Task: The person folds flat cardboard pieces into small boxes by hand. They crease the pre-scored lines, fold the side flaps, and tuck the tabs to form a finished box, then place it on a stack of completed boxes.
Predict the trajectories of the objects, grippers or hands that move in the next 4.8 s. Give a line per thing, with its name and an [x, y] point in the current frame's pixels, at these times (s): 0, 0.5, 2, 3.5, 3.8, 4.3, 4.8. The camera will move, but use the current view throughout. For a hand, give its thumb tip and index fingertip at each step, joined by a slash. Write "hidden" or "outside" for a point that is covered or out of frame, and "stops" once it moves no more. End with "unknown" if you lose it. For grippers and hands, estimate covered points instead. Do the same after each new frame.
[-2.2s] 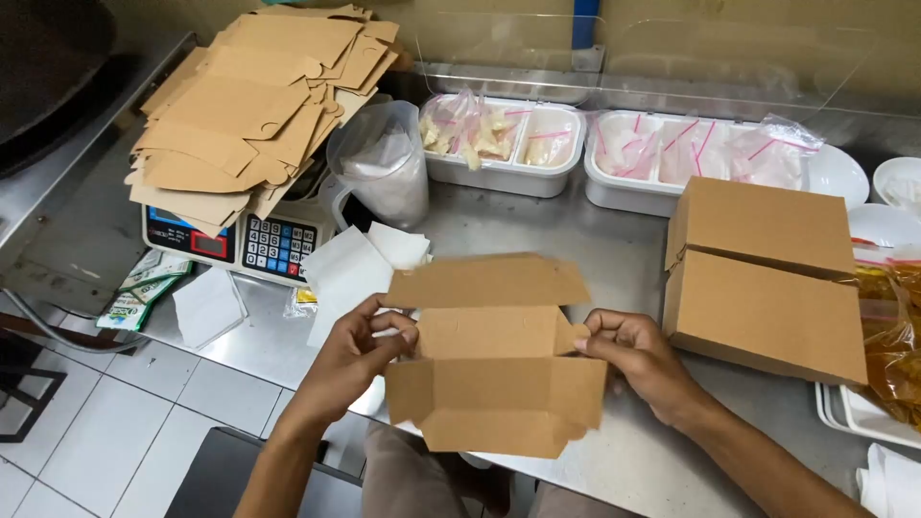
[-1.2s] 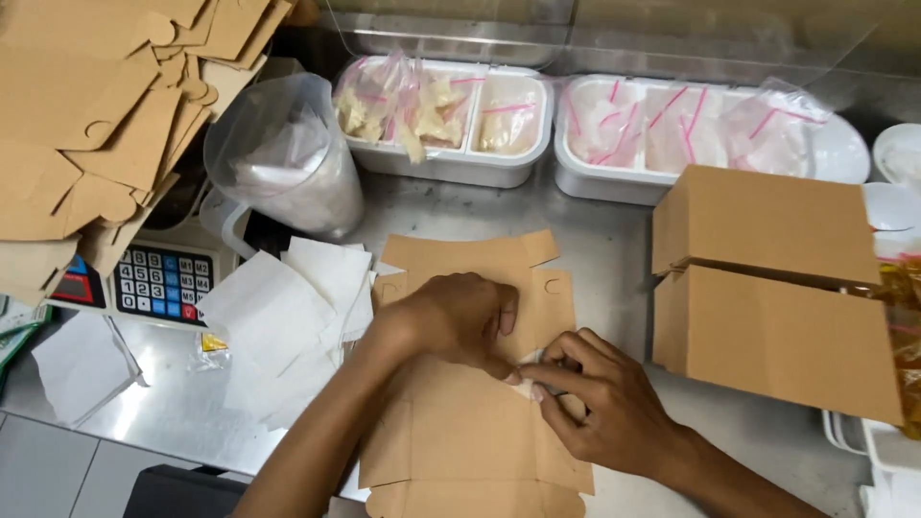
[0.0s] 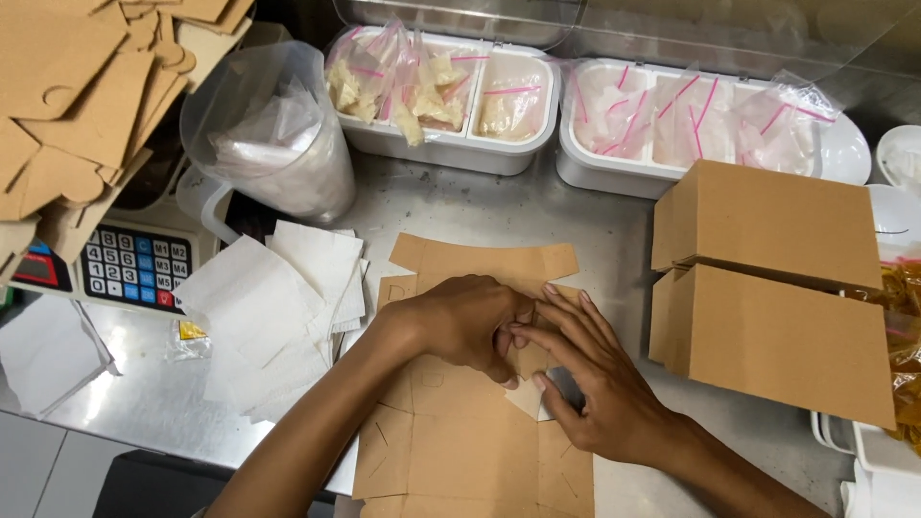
brown cardboard box blank: [475, 388] [476, 391] [478, 395] [490, 419] [489, 418] [493, 418] [494, 425]
left hand: [506, 391]/[504, 352] [510, 389]/[502, 352] [512, 387]/[503, 350] [449, 443]/[419, 389] [437, 442]/[407, 410] [429, 440]/[381, 386] [412, 435]/[404, 390]
right hand: [539, 377]/[511, 329] [543, 397]/[511, 331] [535, 418]/[510, 337] [545, 395]/[515, 341] [544, 392]/[515, 341] [547, 394]/[517, 344] [551, 396]/[517, 349]

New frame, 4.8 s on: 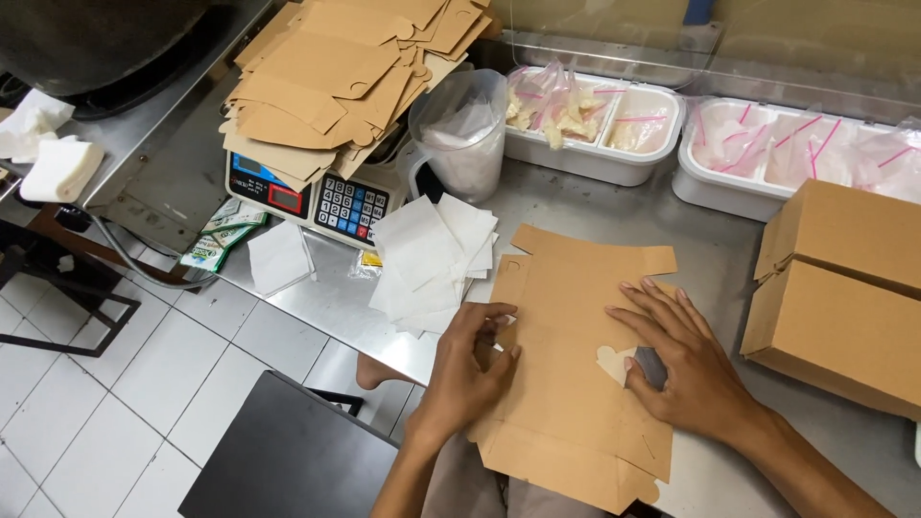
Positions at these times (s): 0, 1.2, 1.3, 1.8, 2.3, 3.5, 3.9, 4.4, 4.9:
brown cardboard box blank: [578, 364] [601, 360] [602, 358] [598, 349] [602, 358] stops
left hand: [514, 348]/[514, 312] [548, 335]/[563, 293] [549, 338]/[564, 294] [544, 357]/[565, 301] [545, 336]/[563, 299] [549, 345]/[567, 303] [547, 327]/[566, 303] [547, 359]/[568, 305] [546, 330]/[566, 303]
right hand: [633, 362]/[608, 313] [596, 385]/[563, 347] [596, 384]/[564, 343] [594, 381]/[561, 338] [595, 383]/[566, 343] stops

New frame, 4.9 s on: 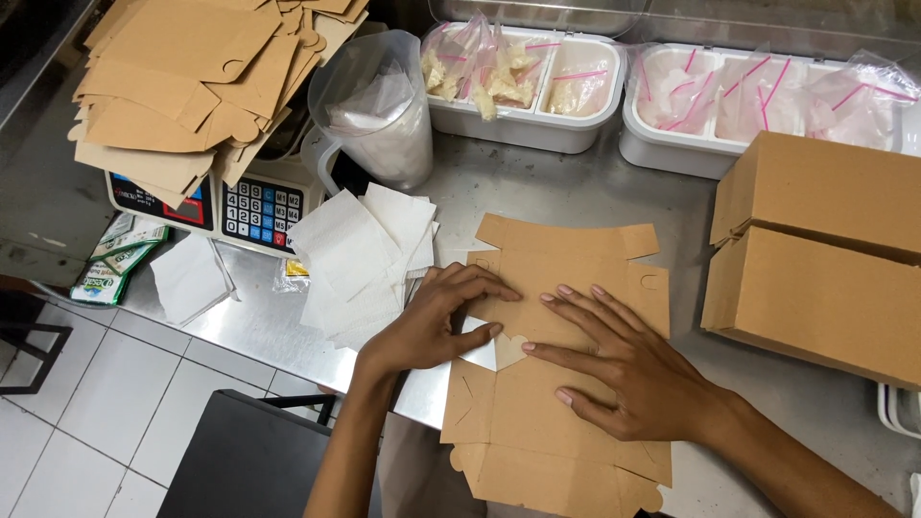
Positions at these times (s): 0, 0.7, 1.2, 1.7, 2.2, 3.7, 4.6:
brown cardboard box blank: [563, 364] [561, 363] [561, 362] [561, 372] [495, 411] [525, 322] [574, 314]
left hand: [501, 331]/[519, 299] [504, 366]/[521, 302] [498, 342]/[521, 312] [496, 348]/[498, 339] [470, 321]/[481, 319] [544, 265]/[555, 246] [570, 249]/[565, 195]
right hand: [561, 388]/[524, 352] [560, 387]/[523, 350] [559, 387]/[522, 350] [574, 356]/[557, 342] [607, 373]/[578, 354] [624, 320]/[620, 259] [733, 350]/[759, 267]

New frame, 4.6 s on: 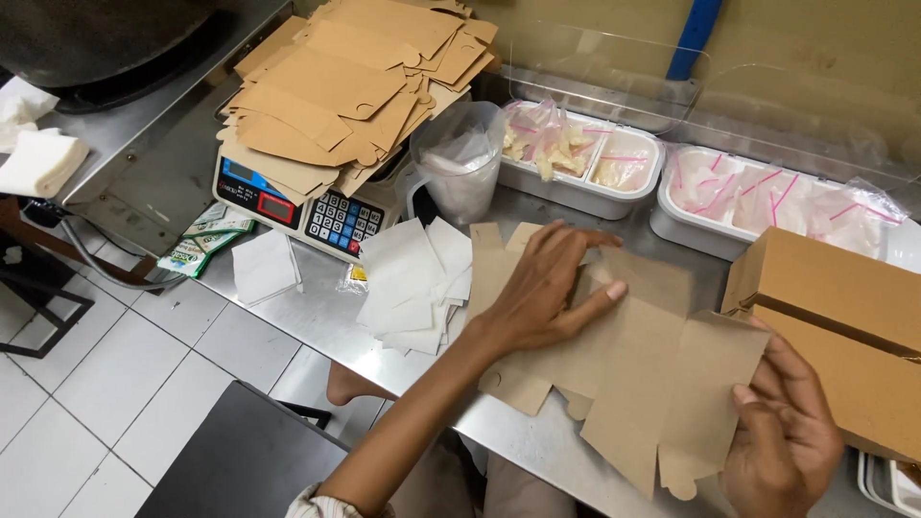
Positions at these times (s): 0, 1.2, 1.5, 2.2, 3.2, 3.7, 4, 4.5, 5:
brown cardboard box blank: [612, 345] [524, 331] [517, 331] stops
left hand: [620, 289]/[617, 249] [596, 326]/[579, 312] [603, 311]/[591, 317] [591, 330]/[599, 297] [549, 395]/[610, 304] [543, 401]/[607, 287] [543, 399]/[619, 282] stops
right hand: [740, 393]/[765, 331] [642, 357]/[657, 305] [615, 365]/[622, 311] [610, 355]/[603, 324] [593, 363]/[626, 293] [580, 383]/[615, 297] [569, 403]/[617, 296] [584, 381]/[629, 293] [618, 342]/[646, 288]

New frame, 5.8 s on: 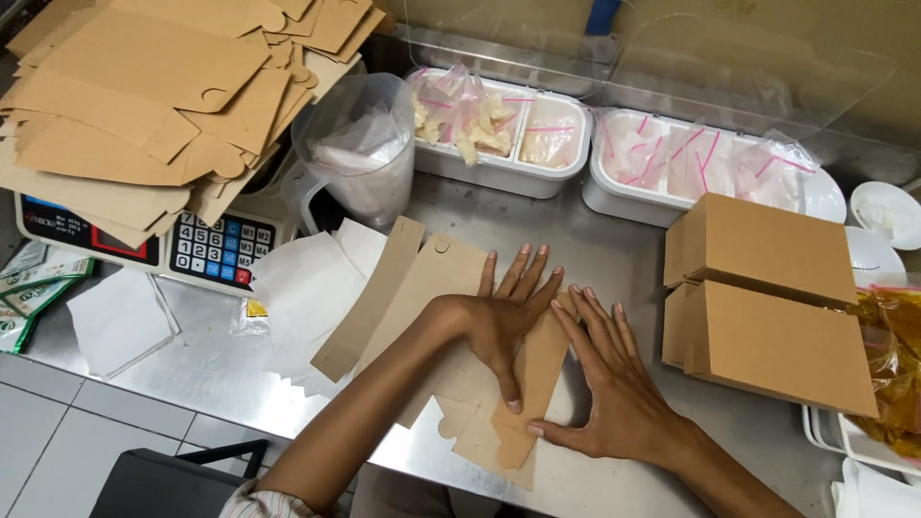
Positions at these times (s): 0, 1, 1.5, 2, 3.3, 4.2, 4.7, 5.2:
left hand: [508, 419]/[562, 272] [519, 425]/[558, 271] [515, 419]/[563, 270] [514, 419]/[563, 269] [512, 418]/[562, 271] [513, 419]/[564, 270] [525, 429]/[559, 274] [517, 421]/[566, 272]
right hand: [527, 429]/[553, 304] [554, 353]/[567, 281] [532, 413]/[556, 302] [537, 397]/[562, 293] [533, 406]/[548, 298] [544, 377]/[564, 285] [571, 324]/[579, 275] [535, 398]/[560, 295]

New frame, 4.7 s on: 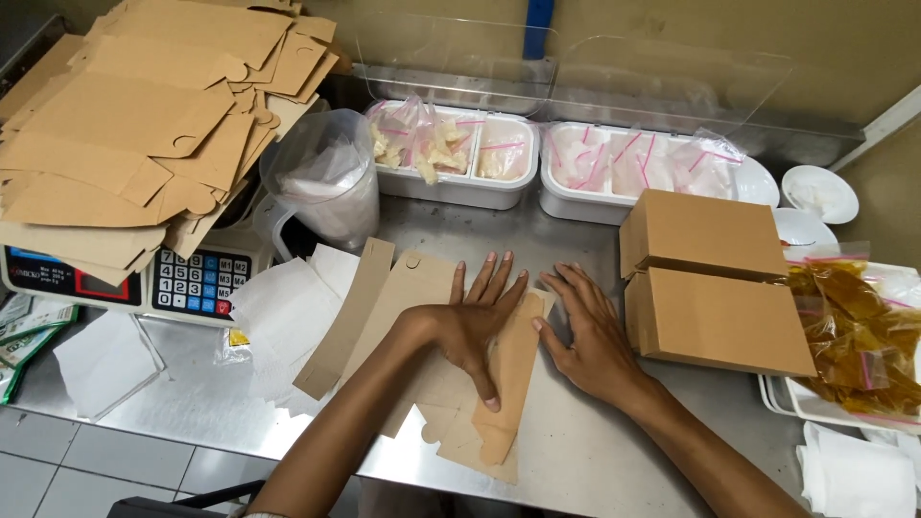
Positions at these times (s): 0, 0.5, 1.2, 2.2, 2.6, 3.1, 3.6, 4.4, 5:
brown cardboard box blank: [435, 353] [434, 352] [432, 351] [434, 352] [435, 355] [442, 362] [451, 363] [455, 368] [459, 368]
left hand: [500, 423]/[523, 276] [493, 417]/[528, 274] [502, 423]/[524, 276] [491, 413]/[526, 272] [486, 377]/[524, 266] [508, 373]/[528, 278] [527, 318]/[536, 299] [542, 332]/[514, 316] [527, 438]/[554, 301]
right hand: [538, 322]/[541, 276] [510, 395]/[523, 295] [521, 365]/[534, 282] [516, 385]/[536, 291] [508, 423]/[501, 331] [551, 376]/[559, 374] [557, 375]/[565, 299] [564, 414]/[563, 412] [548, 435]/[546, 432]

